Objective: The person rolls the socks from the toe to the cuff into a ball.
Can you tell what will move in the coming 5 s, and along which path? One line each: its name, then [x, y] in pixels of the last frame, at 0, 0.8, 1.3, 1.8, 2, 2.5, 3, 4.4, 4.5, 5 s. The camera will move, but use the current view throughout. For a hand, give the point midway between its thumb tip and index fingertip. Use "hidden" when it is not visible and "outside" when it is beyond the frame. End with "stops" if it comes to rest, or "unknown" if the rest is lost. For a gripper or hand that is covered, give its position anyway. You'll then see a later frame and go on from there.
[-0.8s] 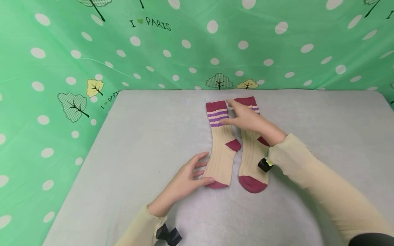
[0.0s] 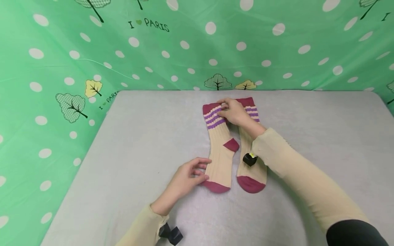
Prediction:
cream sock with purple stripes and maroon trim: [220, 146] [225, 138] [242, 136] [260, 139] [257, 141] [253, 143] stops
cream sock with purple stripes and maroon trim: [247, 146] [247, 146] [247, 146] [247, 146] [247, 146] [247, 146] [247, 146] [258, 145] stops
left hand: [208, 170] [210, 166] [227, 165] [245, 169] [244, 170] [241, 173] [241, 169] [242, 179] [242, 179] [245, 183]
right hand: [216, 106] [228, 90] [248, 85] [263, 90] [262, 94] [251, 103] [264, 113] [257, 190] [257, 189] [257, 186]

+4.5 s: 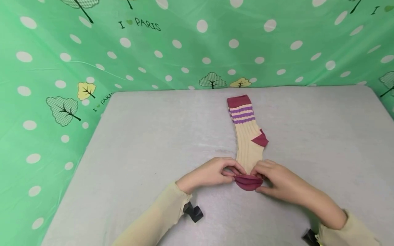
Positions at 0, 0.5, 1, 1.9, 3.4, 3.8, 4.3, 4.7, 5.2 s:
cream sock with purple stripes and maroon trim: [248, 142] [247, 142] [247, 141] [247, 139] [246, 139] [247, 140] [247, 138] [248, 136] [248, 134]
left hand: [238, 177] [242, 181] [244, 175] [241, 166] [239, 173] [237, 174] [237, 167] [238, 161] [239, 155]
right hand: [253, 187] [254, 184] [254, 180] [254, 170] [257, 178] [258, 179] [259, 172] [260, 163] [261, 159]

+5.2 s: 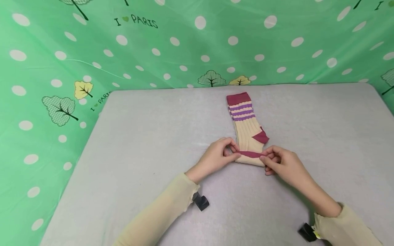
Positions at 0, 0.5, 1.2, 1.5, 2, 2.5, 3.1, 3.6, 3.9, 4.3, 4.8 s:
cream sock with purple stripes and maroon trim: [248, 133] [248, 133] [247, 131] [247, 131] [247, 133] [247, 132] [246, 130] [246, 128] [245, 128] [240, 132] [239, 132]
cream sock with purple stripes and maroon trim: [248, 135] [248, 134] [247, 132] [247, 133] [247, 135] [247, 133] [246, 131] [246, 129] [245, 130] [240, 133] [239, 133]
left hand: [239, 155] [240, 157] [240, 155] [240, 152] [238, 150] [238, 146] [242, 144] [241, 143] [241, 142] [232, 140] [231, 139]
right hand: [261, 158] [260, 161] [258, 159] [258, 156] [260, 153] [262, 149] [259, 151] [257, 146] [256, 147] [249, 145] [246, 140]

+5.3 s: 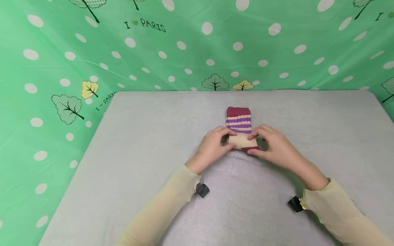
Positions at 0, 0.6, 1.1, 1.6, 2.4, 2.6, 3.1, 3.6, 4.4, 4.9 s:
cream sock with purple stripes and maroon trim: [241, 132] [238, 134] [236, 137] [236, 134] [236, 128] [236, 126] [236, 131] [233, 135] [232, 137] [233, 138]
cream sock with purple stripes and maroon trim: [241, 133] [238, 134] [236, 137] [236, 134] [236, 128] [236, 126] [236, 131] [233, 135] [232, 137] [233, 138]
left hand: [235, 140] [231, 141] [227, 140] [226, 135] [229, 126] [229, 123] [233, 131] stops
right hand: [248, 146] [245, 143] [241, 140] [239, 143] [240, 131] [240, 127] [237, 132] [242, 136] [248, 137] [249, 139]

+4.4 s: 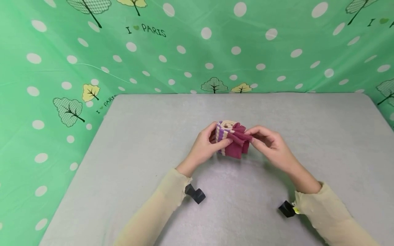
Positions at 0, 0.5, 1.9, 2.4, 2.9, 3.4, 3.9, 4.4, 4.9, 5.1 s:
cream sock with purple stripes and maroon trim: [231, 138] [232, 139] [232, 138] [231, 140] [236, 149] [239, 154] [223, 135] [219, 129] [216, 123] [216, 122]
cream sock with purple stripes and maroon trim: [231, 138] [232, 139] [232, 138] [231, 140] [236, 149] [239, 154] [223, 135] [219, 129] [216, 123] [216, 122]
left hand: [227, 133] [229, 135] [229, 136] [229, 138] [236, 152] [241, 153] [225, 136] [216, 129] [203, 120] [204, 117]
right hand: [247, 139] [247, 140] [242, 141] [250, 134] [247, 137] [246, 142] [240, 135] [241, 129] [238, 128] [233, 131]

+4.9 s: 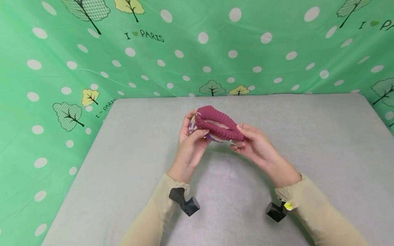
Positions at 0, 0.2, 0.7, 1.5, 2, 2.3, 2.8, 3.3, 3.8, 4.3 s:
cream sock with purple stripes and maroon trim: [214, 125] [214, 123] [218, 126] [222, 133] [225, 135] [226, 136] [222, 137] [230, 137] [226, 136] [219, 132]
cream sock with purple stripes and maroon trim: [214, 125] [214, 123] [218, 126] [222, 133] [225, 135] [226, 136] [222, 137] [230, 137] [226, 136] [219, 132]
left hand: [201, 122] [202, 119] [211, 123] [213, 128] [219, 131] [220, 135] [217, 133] [224, 134] [221, 131] [213, 128]
right hand: [236, 129] [230, 132] [225, 134] [225, 136] [235, 134] [237, 134] [233, 142] [239, 132] [239, 135] [233, 144]

